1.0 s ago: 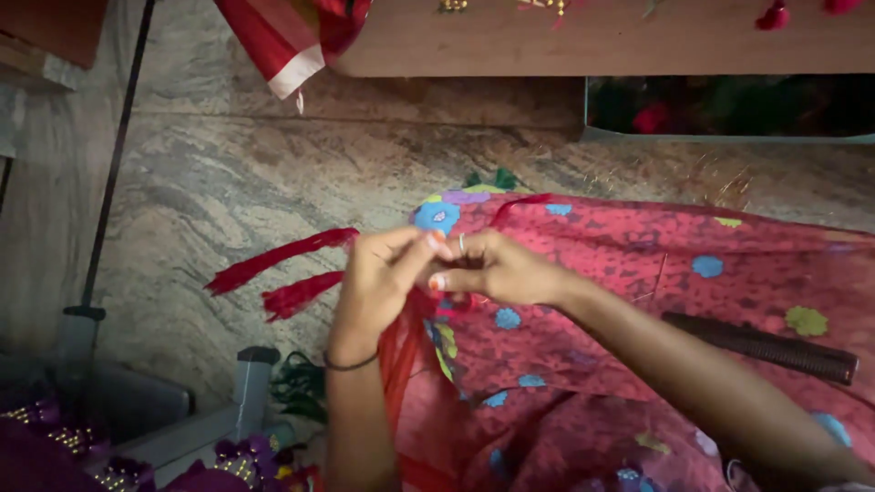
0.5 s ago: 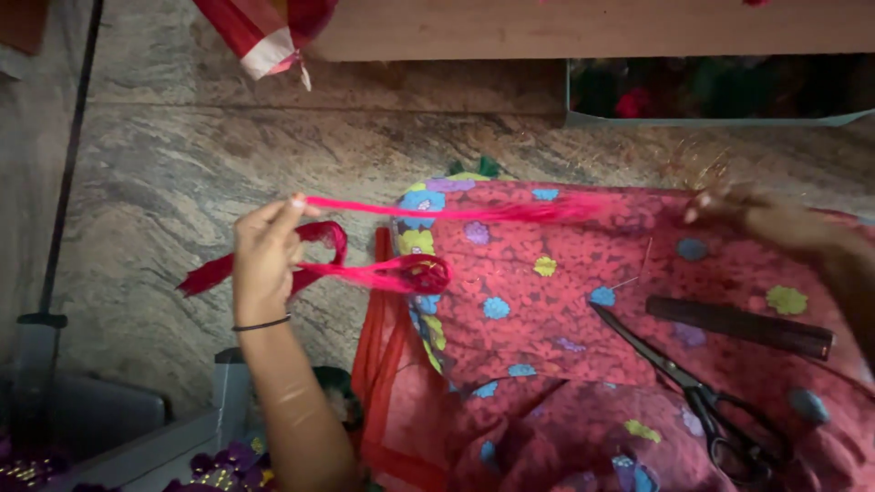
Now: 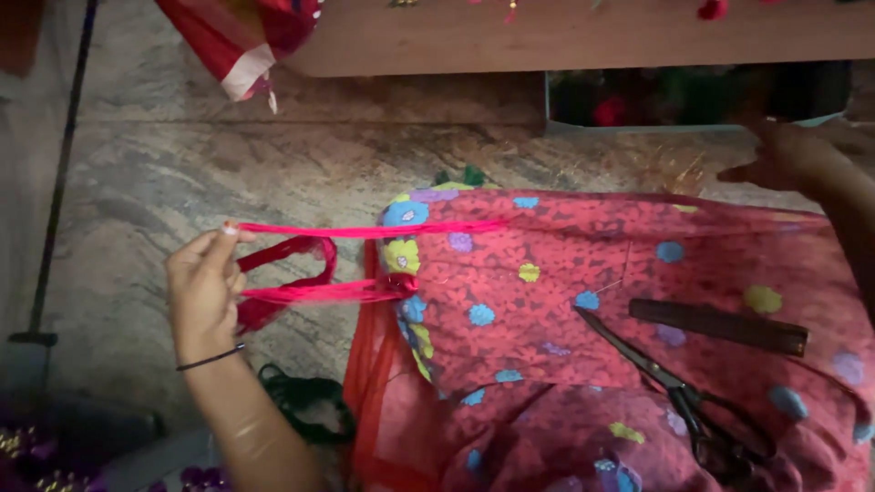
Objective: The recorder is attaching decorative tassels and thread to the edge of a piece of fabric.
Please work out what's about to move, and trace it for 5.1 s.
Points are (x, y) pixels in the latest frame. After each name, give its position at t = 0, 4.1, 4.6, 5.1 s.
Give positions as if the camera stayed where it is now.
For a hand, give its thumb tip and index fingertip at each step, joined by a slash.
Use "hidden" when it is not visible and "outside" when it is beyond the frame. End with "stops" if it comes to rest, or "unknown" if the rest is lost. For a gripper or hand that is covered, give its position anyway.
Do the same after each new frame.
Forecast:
bright pink silk thread bundle: (260, 230) (212, 127) (373, 46) (458, 123)
left hand: (230, 225)/(246, 239) (115, 60)/(160, 97) (438, 42)/(433, 67) (519, 124)/(497, 151)
right hand: (724, 177)/(741, 127) (539, 333)/(518, 306) unknown

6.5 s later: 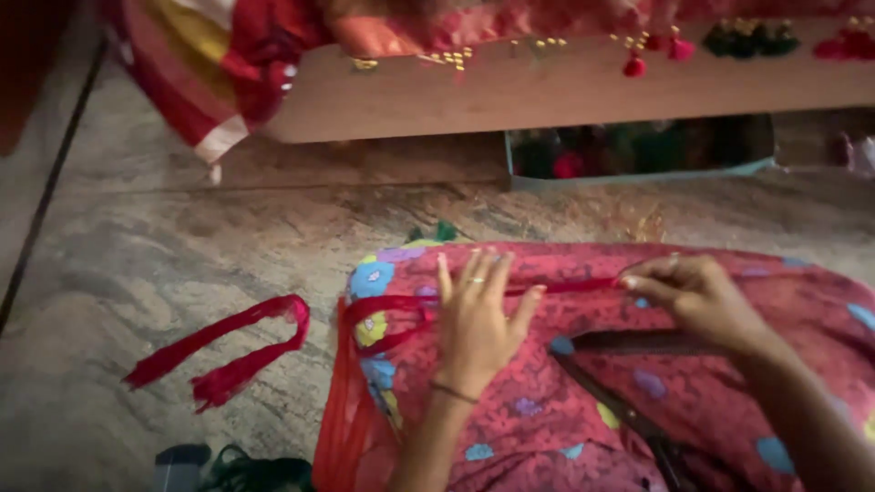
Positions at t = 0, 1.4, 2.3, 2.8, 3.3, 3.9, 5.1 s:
bright pink silk thread bundle: (417, 302) (668, 346) (644, 354) (644, 351) (636, 349) (642, 342) (617, 332)
brown comb: (645, 342) outside outside outside (790, 391) outside hidden
left hand: (538, 289)/(507, 254) (673, 338)/(680, 329) (635, 342)/(640, 337) (631, 340)/(639, 335) (622, 337)/(628, 330) (631, 328)/(638, 321) (604, 319)/(607, 311)
right hand: (635, 284)/(625, 285) (849, 376)/(843, 374) outside outside (761, 425)/(762, 390) (842, 403)/(841, 393) (846, 418)/(846, 411)

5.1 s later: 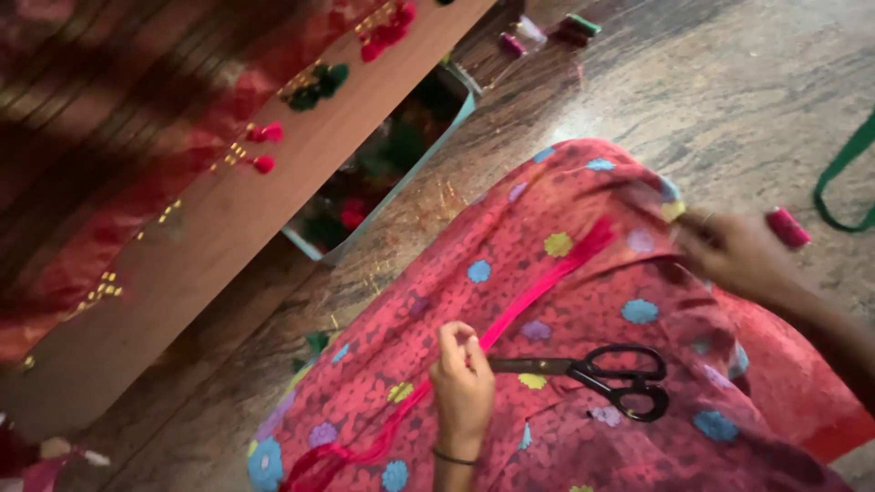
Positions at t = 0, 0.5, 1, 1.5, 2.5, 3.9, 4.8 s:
bright pink silk thread bundle: (488, 339) (400, 382) (358, 431) (359, 447) (360, 450) (346, 463) (341, 451)
steel sewing needle: hidden hidden hidden hidden hidden (439, 323) (457, 317)
left hand: (471, 338)/(468, 330) (357, 363)/(335, 352) (253, 489)/(224, 487) (438, 356)/(420, 351) (428, 365)/(425, 353) (424, 354)/(425, 345) (414, 346)/(417, 336)
right hand: (678, 244)/(676, 233) (435, 366)/(428, 367) (436, 349)/(434, 352) (448, 360)/(447, 359) (493, 342)/(492, 334) (451, 324)/(443, 321) (450, 323)/(457, 325)

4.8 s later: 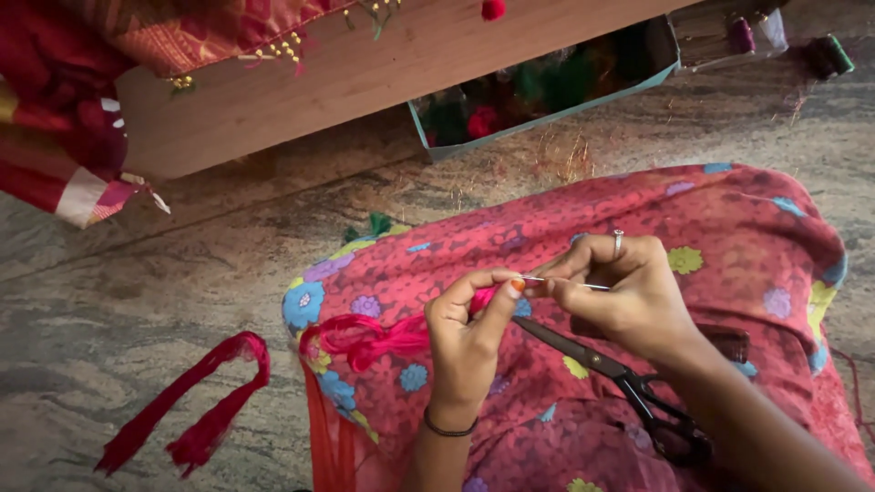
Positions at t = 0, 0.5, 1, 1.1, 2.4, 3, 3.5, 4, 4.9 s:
bright pink silk thread bundle: (399, 335) (400, 338) (393, 348) (392, 353) (384, 371) (391, 375) (394, 383) (396, 373) (402, 369)
steel sewing needle: (565, 283) (521, 273) (504, 273) (505, 281) (515, 372) (513, 357) (528, 380) (518, 343) (502, 289)
left hand: (512, 285)/(517, 278) (494, 272)/(497, 265) (482, 273)/(492, 267) (480, 273)/(488, 266) (494, 338)/(482, 321) (486, 315)/(489, 318) (490, 336)/(486, 331) (505, 365)/(484, 353) (439, 293)/(412, 283)
right hand: (554, 285)/(560, 290) (531, 281)/(528, 278) (519, 287)/(513, 282) (518, 289)/(514, 270) (507, 309)/(505, 317) (509, 319)/(498, 308) (513, 325)/(511, 328) (514, 337)/(509, 336) (517, 294)/(529, 313)

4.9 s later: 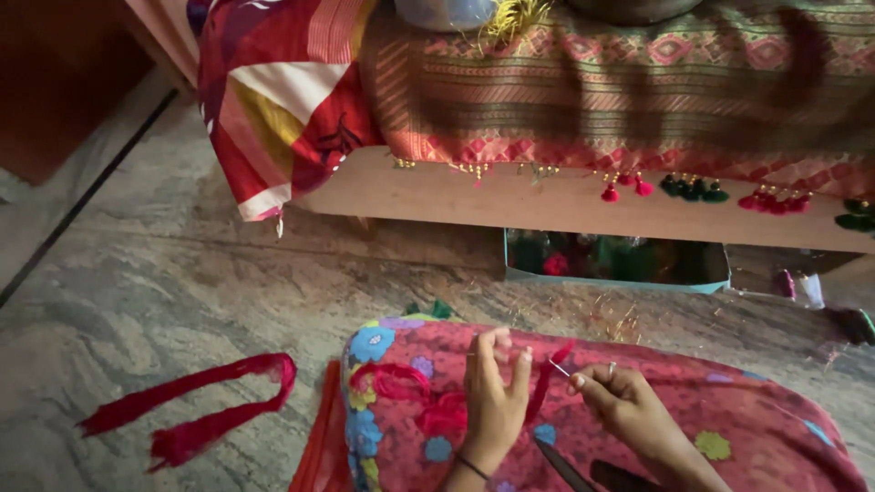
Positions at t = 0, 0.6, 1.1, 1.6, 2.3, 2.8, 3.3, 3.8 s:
bright pink silk thread bundle: (448, 410) (452, 414) (452, 416) (551, 338) (620, 291) (630, 349) (602, 342) (548, 277)
steel sewing needle: (565, 373) (566, 384) (555, 381) hidden hidden hidden hidden (416, 132)
left hand: (527, 351)/(504, 335) (549, 370)/(542, 373) (542, 368)/(544, 378) (477, 371)/(483, 374) (507, 361)/(502, 363) (630, 308)/(629, 284) (593, 263)/(589, 257) (442, 167)/(453, 162)
right hand: (577, 383)/(582, 405) (577, 394)/(580, 395) (561, 398)/(567, 389) (661, 297)/(663, 299) (785, 160)/(790, 177) (639, 292)/(664, 279) (614, 284)/(587, 295) (619, 347)/(615, 355)

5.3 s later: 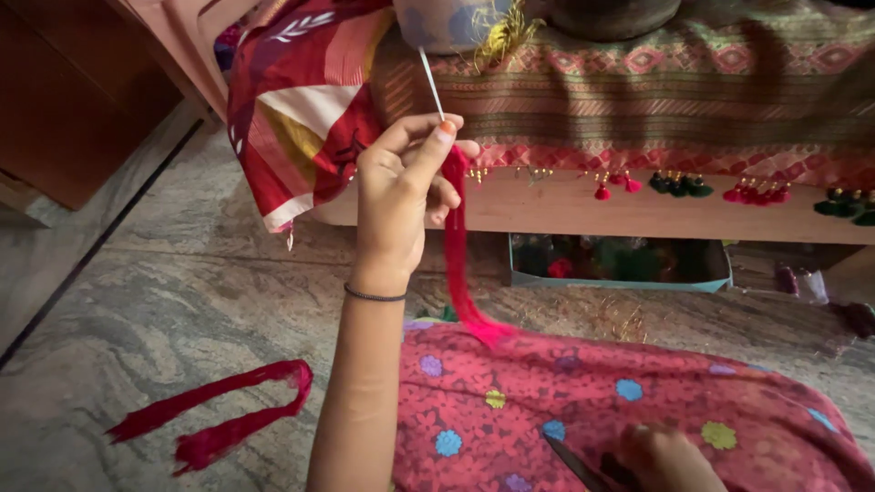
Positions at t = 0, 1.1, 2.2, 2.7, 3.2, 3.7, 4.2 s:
bright pink silk thread bundle: (457, 260) outside (658, 417) stops
brown comb: (622, 470) outside outside (871, 448) (866, 454) (835, 440) (806, 427)
steel sewing needle: (432, 86) hidden hidden (562, 364) (547, 368) (549, 356) (545, 356)
left hand: (442, 128)/(455, 126) outside (529, 375)/(540, 367) (556, 367)/(564, 359) (545, 370)/(549, 362) (550, 356)/(552, 350) (545, 356)/(547, 350)
right hand: (623, 459)/(623, 450) outside outside (814, 461)/(829, 468) (795, 474)/(805, 477) (795, 454)/(800, 458) (802, 462)/(817, 442)

